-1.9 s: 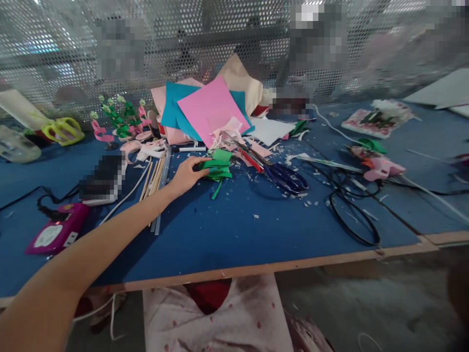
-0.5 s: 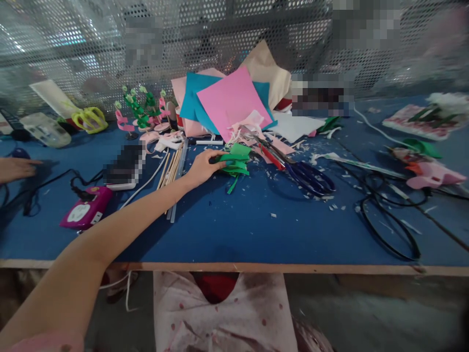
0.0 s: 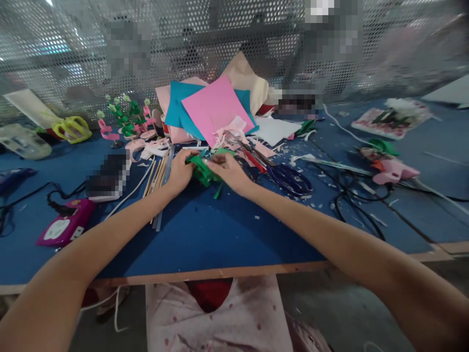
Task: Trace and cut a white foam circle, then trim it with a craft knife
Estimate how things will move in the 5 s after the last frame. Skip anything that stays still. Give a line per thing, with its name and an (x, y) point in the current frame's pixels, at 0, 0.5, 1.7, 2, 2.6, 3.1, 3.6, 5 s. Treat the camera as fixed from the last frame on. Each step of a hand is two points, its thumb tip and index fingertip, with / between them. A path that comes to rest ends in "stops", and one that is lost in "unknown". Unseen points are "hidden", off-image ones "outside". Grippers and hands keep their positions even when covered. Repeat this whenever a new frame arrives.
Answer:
bunch of green foam scraps: (207, 168) (208, 162) (209, 163) (205, 165) (204, 164) (215, 163) (218, 159) (210, 159)
left hand: (193, 163)/(199, 157) (195, 152)/(201, 151) (197, 151)/(192, 153) (207, 155)/(204, 153) (192, 152)/(188, 161) (206, 164)/(203, 164) (209, 162)/(207, 157) (202, 161)/(202, 154)
right hand: (207, 159)/(213, 154) (210, 170)/(215, 169) (221, 155)/(219, 160) (219, 157)/(216, 162) (214, 166)/(211, 156) (217, 158)/(220, 157) (226, 151)/(224, 152) (213, 163)/(219, 155)

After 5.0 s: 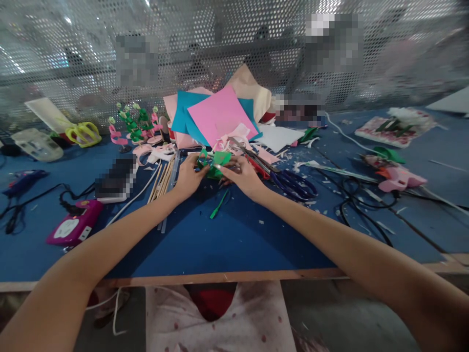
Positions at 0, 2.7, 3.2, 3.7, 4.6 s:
bunch of green foam scraps: (216, 163) (217, 168) (215, 167) (200, 155) (200, 155)
white foam sheet: (279, 137) (282, 131) (290, 80) (203, 133) (241, 108)
left hand: (207, 166)/(207, 159) (199, 171)/(216, 164) (195, 165)/(207, 159) (167, 124)/(191, 125) (223, 156)/(219, 137)
right hand: (219, 168)/(224, 160) (281, 141)/(298, 128) (291, 126)/(287, 113) (233, 166)/(225, 168) (277, 124)/(277, 127)

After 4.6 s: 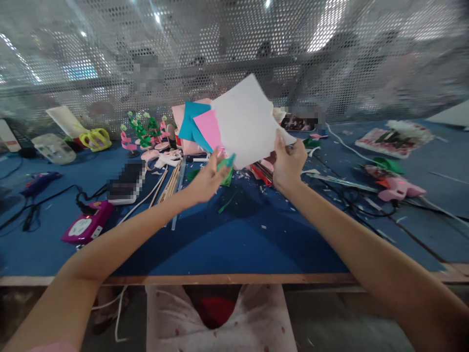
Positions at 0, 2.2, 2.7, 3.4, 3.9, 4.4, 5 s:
white foam sheet: (247, 122) (224, 193) (223, 187) (216, 213) (225, 197) (224, 202) (239, 206)
red paper cup: hidden hidden (172, 126) (196, 127) (213, 143) (227, 170) (227, 169)
right hand: (279, 135)/(280, 138) (209, 238)/(197, 219) (204, 222)/(195, 203) (197, 255)/(193, 233) (199, 231)/(199, 209) (212, 200)/(213, 198) (255, 171)/(275, 159)

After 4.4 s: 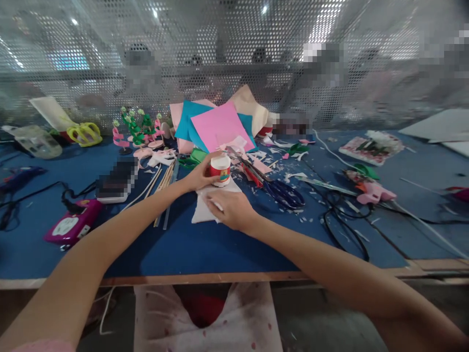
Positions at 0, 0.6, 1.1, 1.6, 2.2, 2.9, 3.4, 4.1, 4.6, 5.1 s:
bunch of green foam scraps: (194, 157) (194, 157) (194, 157) (194, 157) (194, 157) (194, 140) (197, 150) (194, 161) stops
white foam sheet: (216, 201) (232, 205) stops
red paper cup: (221, 170) (221, 169) (228, 179) (234, 173) (230, 174) (234, 175) stops
white marker with black ends: hidden hidden hidden hidden hidden hidden hidden (192, 159) (201, 139) (260, 177)
left hand: (223, 176)/(224, 153) (222, 180)/(220, 149) (229, 192)/(227, 157) (238, 184)/(233, 156) (233, 187)/(227, 160) (192, 162)/(198, 155) (192, 164)/(202, 157) (186, 160)/(198, 160) (217, 129)/(228, 107) (252, 208)/(270, 151)
right hand: (205, 199)/(206, 198) (247, 172)/(267, 161) (255, 168)/(270, 163) (249, 177)/(255, 166) (247, 175)/(254, 163) (249, 168)/(254, 162) (242, 174)/(245, 166) (243, 173)/(247, 164) (244, 164)/(260, 143) (241, 173)/(240, 169)

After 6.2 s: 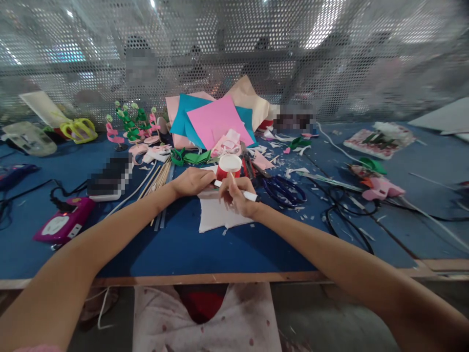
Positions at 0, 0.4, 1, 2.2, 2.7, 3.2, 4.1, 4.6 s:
white foam sheet: (222, 205) (222, 205) (222, 205) (231, 209) (234, 214) (239, 217) stops
red paper cup: (229, 168) (229, 168) (229, 168) (227, 171) (219, 166) (221, 169) (222, 174) (223, 174)
white marker with black ends: (239, 191) (256, 201) (272, 164) (251, 165) (251, 165) (254, 165) (258, 162) (252, 171)
left hand: (216, 185)/(212, 185) (203, 171)/(203, 172) (189, 162)/(186, 154) (225, 185)/(224, 160) (223, 178)/(214, 160) (221, 182)/(219, 163) (222, 192)/(224, 175) (223, 193)/(223, 178)
right hand: (231, 182)/(223, 201) (251, 189)/(244, 213) (262, 155)/(258, 151) (242, 160)/(243, 160) (239, 160)/(245, 158) (242, 160)/(245, 162) (246, 156)/(247, 159) (235, 169)/(243, 165)

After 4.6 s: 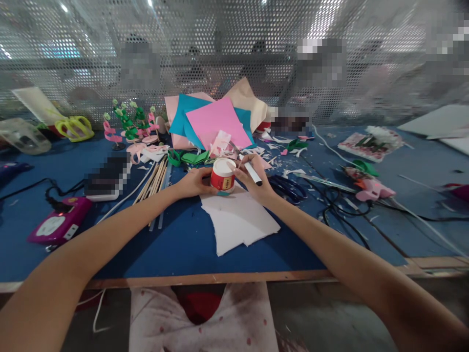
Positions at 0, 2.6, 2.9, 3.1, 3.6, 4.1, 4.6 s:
white marker with black ends: (251, 172) (252, 172) (253, 171) (252, 171) (256, 167) (286, 158) (270, 194)
left hand: (222, 194)/(222, 178) (218, 196)/(225, 170) (221, 193)/(226, 165) (219, 174)/(221, 143) (218, 177)/(230, 159) (218, 180)/(227, 159) (215, 173)/(229, 160)
right hand: (235, 170)/(242, 166) (231, 170)/(242, 171) (230, 171)/(241, 170) (230, 170)/(241, 170) (237, 164)/(244, 165) (284, 140)/(269, 155) (248, 180)/(249, 193)

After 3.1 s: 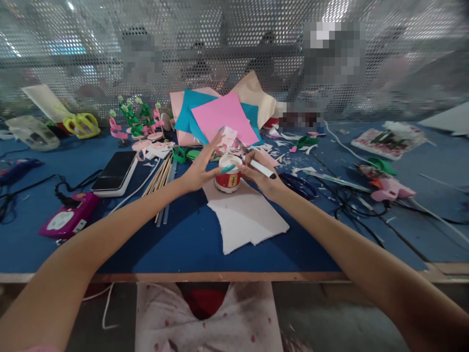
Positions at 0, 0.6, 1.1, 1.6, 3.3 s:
white marker with black ends: (261, 168) (265, 164) (298, 155) (280, 192) (268, 179)
left hand: (226, 171)/(228, 139) (225, 174)/(238, 155) stops
right hand: (238, 167)/(249, 167) (245, 161)/(252, 161) (296, 135)/(280, 152) (257, 177)/(257, 191) (247, 171)/(271, 185)

